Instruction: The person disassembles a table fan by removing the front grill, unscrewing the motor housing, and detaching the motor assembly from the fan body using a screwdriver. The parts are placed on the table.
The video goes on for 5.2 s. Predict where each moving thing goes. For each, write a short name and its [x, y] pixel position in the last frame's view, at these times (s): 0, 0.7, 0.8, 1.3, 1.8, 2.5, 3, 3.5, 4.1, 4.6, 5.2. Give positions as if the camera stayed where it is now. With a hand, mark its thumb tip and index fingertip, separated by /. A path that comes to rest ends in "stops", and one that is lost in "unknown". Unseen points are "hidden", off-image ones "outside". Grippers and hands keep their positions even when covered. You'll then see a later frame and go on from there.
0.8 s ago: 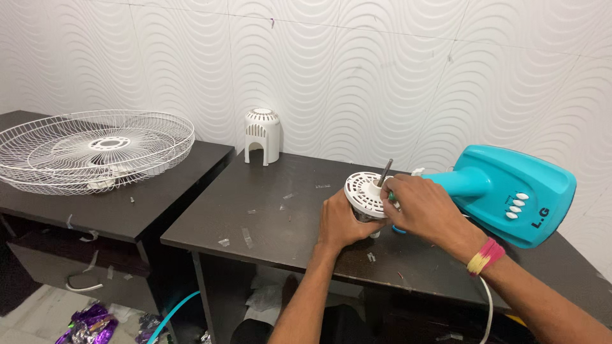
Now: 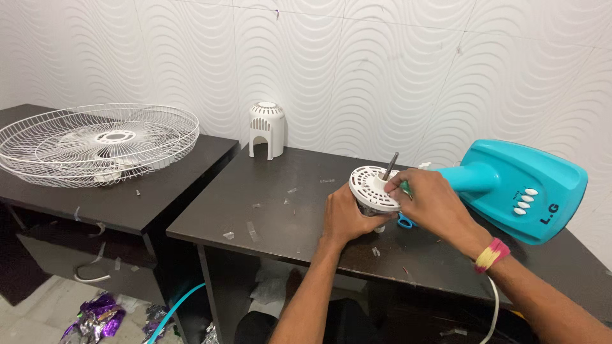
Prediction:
round white slotted motor cover: [375, 188] [376, 190] [376, 190] [376, 189] [376, 190] [377, 188] [376, 191] [382, 191] [398, 208] [407, 209] [441, 194]
green-handled screwdriver: [405, 187] [407, 190] [413, 189] [402, 191] [405, 190] [401, 192] [406, 198] [437, 171] [439, 199] [465, 214] [463, 230]
left hand: [398, 215]/[374, 185] [397, 216]/[374, 185] [397, 216]/[374, 184] [397, 216]/[373, 184] [396, 216]/[374, 185] [397, 217]/[375, 186] [396, 218]/[374, 188] [398, 218]/[376, 185] [390, 221]/[379, 186] [375, 220]/[371, 183] [375, 221]/[371, 184]
right hand: [391, 191]/[392, 188] [394, 194]/[392, 188] [393, 191]/[395, 188] [390, 194]/[395, 192] [386, 194]/[399, 192] [393, 201]/[390, 188] [392, 205]/[388, 193] [417, 168]/[418, 176] [412, 198]/[418, 213] [437, 200]/[435, 212] [478, 185]/[469, 197]

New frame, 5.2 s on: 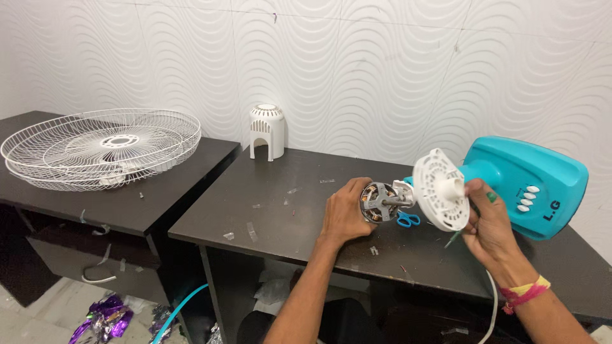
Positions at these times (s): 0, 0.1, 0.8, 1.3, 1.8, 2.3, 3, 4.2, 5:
round white slotted motor cover: [441, 191] [437, 192] [424, 190] [395, 180] [329, 153] [313, 158] [295, 153] stops
teal fan body with motor: [483, 175] [485, 174] [479, 176] [480, 176] [441, 173] stops
green-handled screwdriver: [464, 227] [462, 230] [453, 233] [447, 193] [364, 138] [347, 147] [309, 158] [253, 178] [249, 189]
left hand: [375, 219]/[370, 183] [373, 221]/[371, 184] [380, 242]/[379, 185] [388, 212]/[369, 177] [328, 175]/[323, 178] [325, 179]/[319, 183] [327, 185]/[321, 188] [189, 176]/[189, 177] [139, 193]/[138, 192]
right hand: [478, 182]/[469, 194] [475, 182]/[466, 194] [463, 186]/[456, 197] [430, 174]/[429, 186] [346, 140]/[351, 150] [334, 153]/[340, 162] [298, 165]/[312, 170] [238, 178]/[237, 186] [235, 193]/[237, 194]

